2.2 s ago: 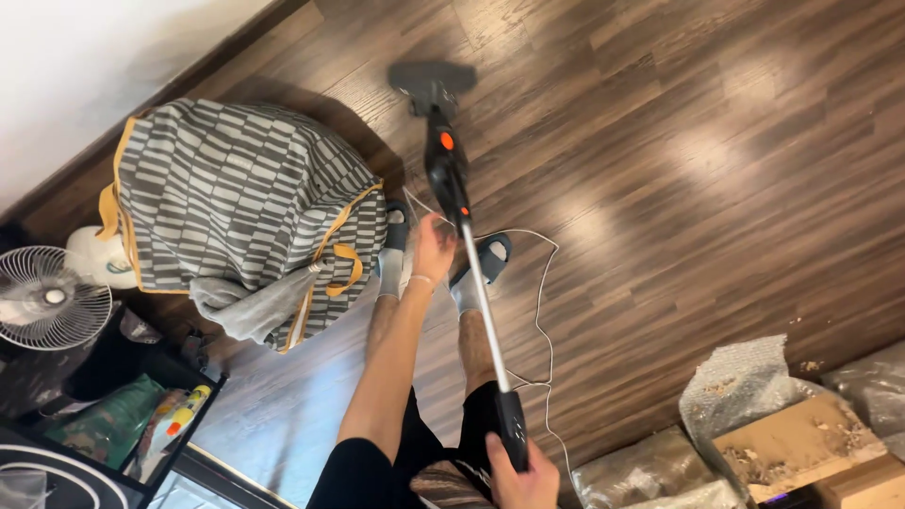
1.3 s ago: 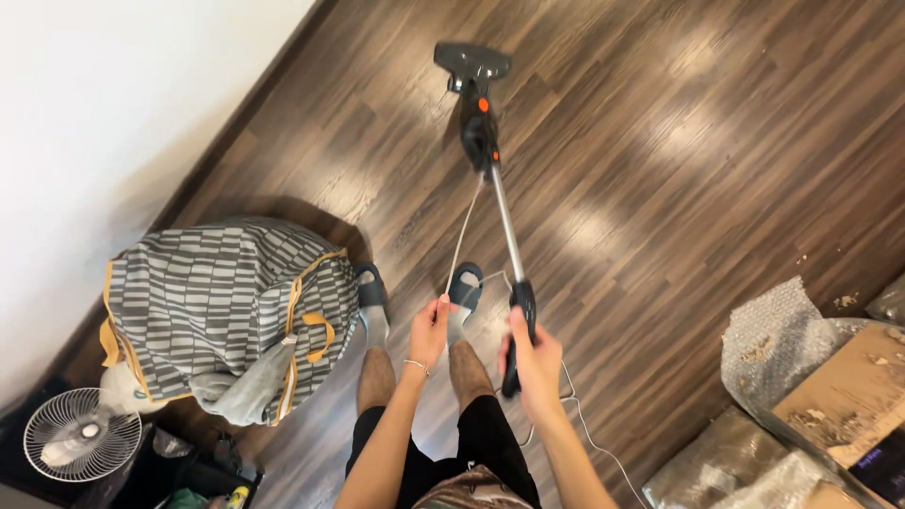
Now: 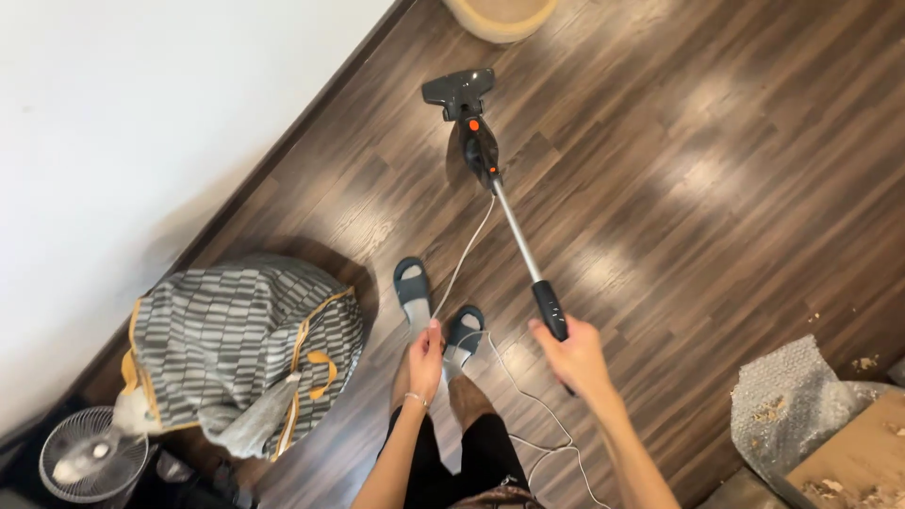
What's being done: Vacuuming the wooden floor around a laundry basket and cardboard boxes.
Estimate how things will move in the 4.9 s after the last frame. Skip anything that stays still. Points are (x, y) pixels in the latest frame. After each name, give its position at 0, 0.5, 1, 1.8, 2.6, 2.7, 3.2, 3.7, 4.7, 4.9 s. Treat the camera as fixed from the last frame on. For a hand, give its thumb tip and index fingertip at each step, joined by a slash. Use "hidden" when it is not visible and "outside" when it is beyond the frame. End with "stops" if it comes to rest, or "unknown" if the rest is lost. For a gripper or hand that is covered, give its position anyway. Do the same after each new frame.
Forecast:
black stick vacuum cleaner: (479, 148) (385, 88) (379, 85) (541, 141) (593, 480) (619, 498) outside outside outside outside
gray vacuum power cord: (441, 304) (407, 272) (398, 265) (421, 278) (496, 451) (510, 463) (548, 494) outside outside outside
left hand: (434, 325)/(443, 350) (406, 286)/(415, 311) (391, 282)/(402, 307) (406, 293)/(414, 307) (470, 432)/(470, 440) (481, 455)/(480, 462) (526, 501)/(523, 501) outside outside outside
right hand: (532, 321)/(543, 339) (507, 238)/(524, 254) (499, 231)/(514, 250) (503, 310)/(492, 341) outside outside outside outside outside outside

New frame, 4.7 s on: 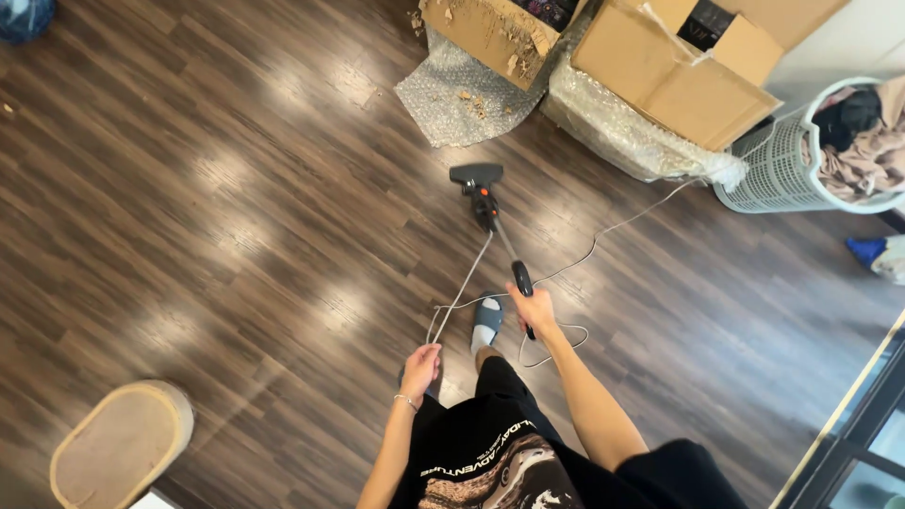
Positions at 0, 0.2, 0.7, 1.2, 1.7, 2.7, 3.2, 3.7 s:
black stick vacuum cleaner: (485, 209) (487, 173) (508, 191) (555, 166) (552, 113) (540, 104) (544, 121) (552, 186)
gray vacuum power cord: (440, 325) (459, 300) (439, 267) (467, 233) (471, 209) (455, 191) (452, 194) (470, 214)
left hand: (436, 347)/(442, 348) (458, 320)/(461, 320) (440, 292)/(445, 294) (460, 258)/(463, 262) (463, 230)/(466, 233) (450, 215)/(455, 220) (447, 217)/(448, 223) (474, 241)/(464, 231)
right hand: (508, 287)/(522, 308) (515, 253)/(528, 274) (540, 270)/(548, 294) (558, 249)/(555, 270) (541, 184)/(546, 198) (532, 174)/(532, 191) (535, 206)/(530, 224) (566, 268)/(562, 291)

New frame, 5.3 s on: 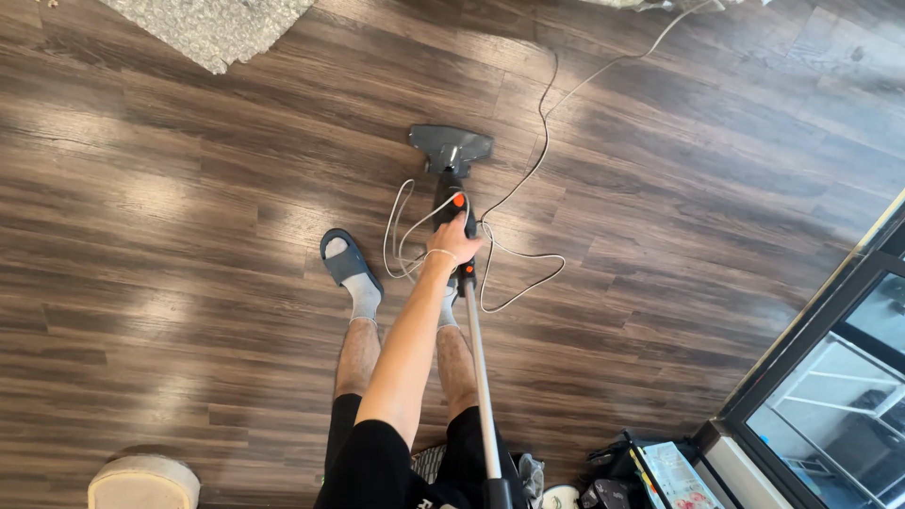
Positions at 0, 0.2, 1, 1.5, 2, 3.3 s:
black stick vacuum cleaner: (455, 219) (472, 196) (489, 223) (488, 229) (449, 255) (403, 244)
gray vacuum power cord: (404, 238) (411, 226) (428, 214) (402, 228) (397, 261) (319, 328)
left hand: (480, 238)/(462, 213) (497, 214)/(481, 186) (453, 232)/(444, 223) (421, 254)/(394, 240) (386, 303)/(379, 288) outside

